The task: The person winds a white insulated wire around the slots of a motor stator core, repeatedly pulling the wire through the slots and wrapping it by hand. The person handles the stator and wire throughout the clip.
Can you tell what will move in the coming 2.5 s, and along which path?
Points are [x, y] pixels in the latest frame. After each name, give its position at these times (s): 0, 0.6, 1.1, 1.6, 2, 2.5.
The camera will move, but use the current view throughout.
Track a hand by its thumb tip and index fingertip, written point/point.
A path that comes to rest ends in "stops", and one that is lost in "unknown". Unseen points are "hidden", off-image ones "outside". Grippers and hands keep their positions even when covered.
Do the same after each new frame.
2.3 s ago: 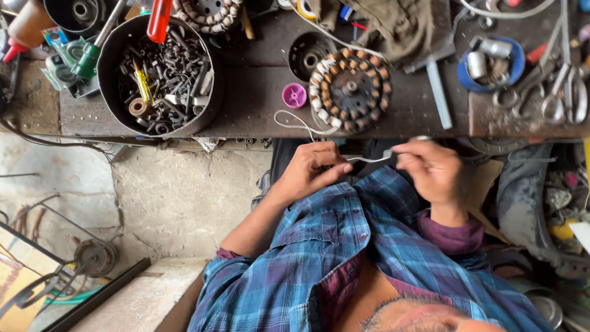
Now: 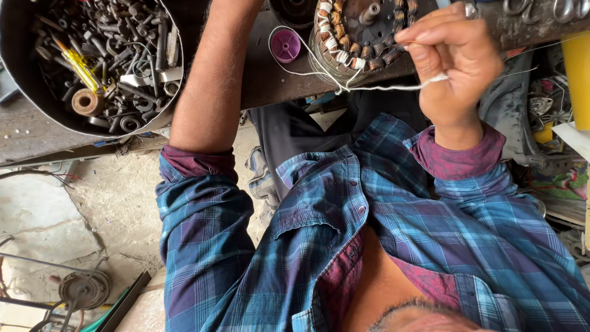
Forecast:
white insulated wire: [369, 89] [376, 84] [373, 83] [360, 93] [349, 81] [336, 82]
round motor stator with wound coils: [366, 23] [366, 23] [364, 28] [360, 30] [358, 32] [358, 23]
right hand: [414, 42]/[431, 35] [417, 29]/[437, 19] [406, 24]/[428, 25] [395, 33]/[416, 27] [363, 41]/[361, 22] [339, 53]/[363, 32]

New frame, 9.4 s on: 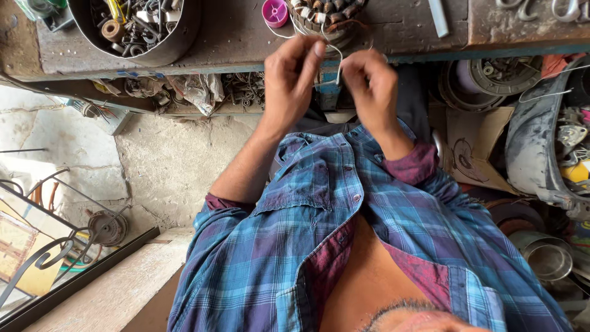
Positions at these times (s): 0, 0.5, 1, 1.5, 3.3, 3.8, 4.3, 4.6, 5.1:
white insulated wire: [337, 57] [332, 54] [331, 53] [330, 53] [330, 53] [330, 53] [330, 53] [329, 46] [327, 33]
round motor stator with wound coils: [327, 7] [327, 7] [327, 7] [332, 1] hidden hidden [329, 18] [328, 15] outside
left hand: [323, 46]/[324, 46] [321, 38]/[310, 52] [344, 61]/[353, 49] outside/[310, 2] unknown
right hand: [341, 72]/[341, 66] [343, 46]/[344, 41] [343, 62]/[341, 60] [342, 81]/[340, 87] [354, 101]/[353, 104] [354, 99]/[353, 102] [335, 33]/[346, 37] [334, 32]/[345, 39] [337, 66]/[346, 70]

